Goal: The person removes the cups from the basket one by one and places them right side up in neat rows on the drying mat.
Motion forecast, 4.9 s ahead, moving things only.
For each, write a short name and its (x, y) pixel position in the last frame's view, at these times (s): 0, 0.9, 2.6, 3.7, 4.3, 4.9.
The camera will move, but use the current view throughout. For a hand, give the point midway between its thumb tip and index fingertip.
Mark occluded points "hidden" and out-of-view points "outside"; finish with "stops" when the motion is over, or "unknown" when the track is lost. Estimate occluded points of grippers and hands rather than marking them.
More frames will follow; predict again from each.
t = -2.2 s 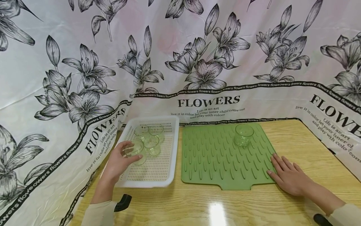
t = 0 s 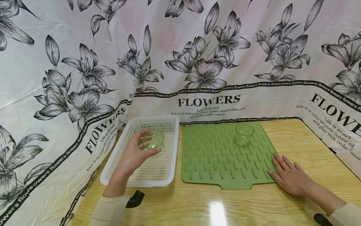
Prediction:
clear green glass cup: (153, 142) (163, 140) (185, 140) (204, 141) (214, 143) (221, 141)
left hand: (159, 139) (168, 137) (192, 137) (211, 138) (222, 139) (227, 138)

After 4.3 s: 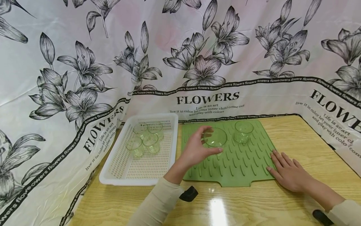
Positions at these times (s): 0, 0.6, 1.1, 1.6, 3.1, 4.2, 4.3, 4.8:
clear green glass cup: (213, 141) (220, 139) (226, 140) (235, 142) (252, 151) stops
left hand: (221, 137) (226, 136) (232, 136) (240, 139) (257, 147) (260, 148) (260, 147) (255, 147)

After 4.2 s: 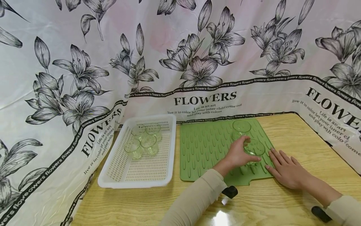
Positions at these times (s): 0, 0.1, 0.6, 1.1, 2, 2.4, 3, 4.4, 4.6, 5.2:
left hand: (258, 147) (257, 146) (253, 146) (245, 148) (227, 147) (214, 145) (189, 139) (152, 134) stops

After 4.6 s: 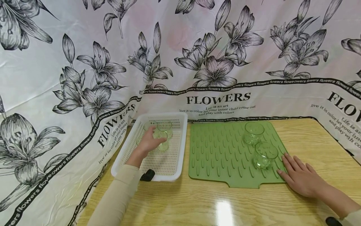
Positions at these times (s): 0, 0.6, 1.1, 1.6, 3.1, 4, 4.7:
clear green glass cup: (161, 141) (162, 141) (163, 141) (165, 141) (167, 141) (166, 134) (167, 130)
left hand: (164, 131) (164, 133) (166, 135) (166, 136) (169, 138) (169, 133) (171, 126)

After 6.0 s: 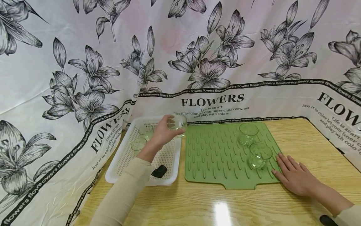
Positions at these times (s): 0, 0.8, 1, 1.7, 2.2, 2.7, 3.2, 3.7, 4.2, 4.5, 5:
clear green glass cup: (178, 126) (189, 125) (191, 125) (197, 125) (204, 124) (210, 127) (217, 130) (221, 134) (225, 137) stops
left hand: (183, 122) (193, 121) (195, 122) (201, 122) (207, 122) (215, 124) (221, 127) (224, 130) (229, 133) stops

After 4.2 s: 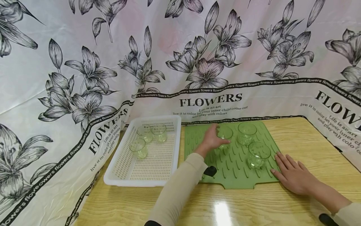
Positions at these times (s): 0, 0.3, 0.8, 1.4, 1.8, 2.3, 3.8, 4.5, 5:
left hand: (227, 133) (227, 133) (226, 133) (223, 129) (220, 129) (218, 128) (179, 130) (149, 130) (142, 135)

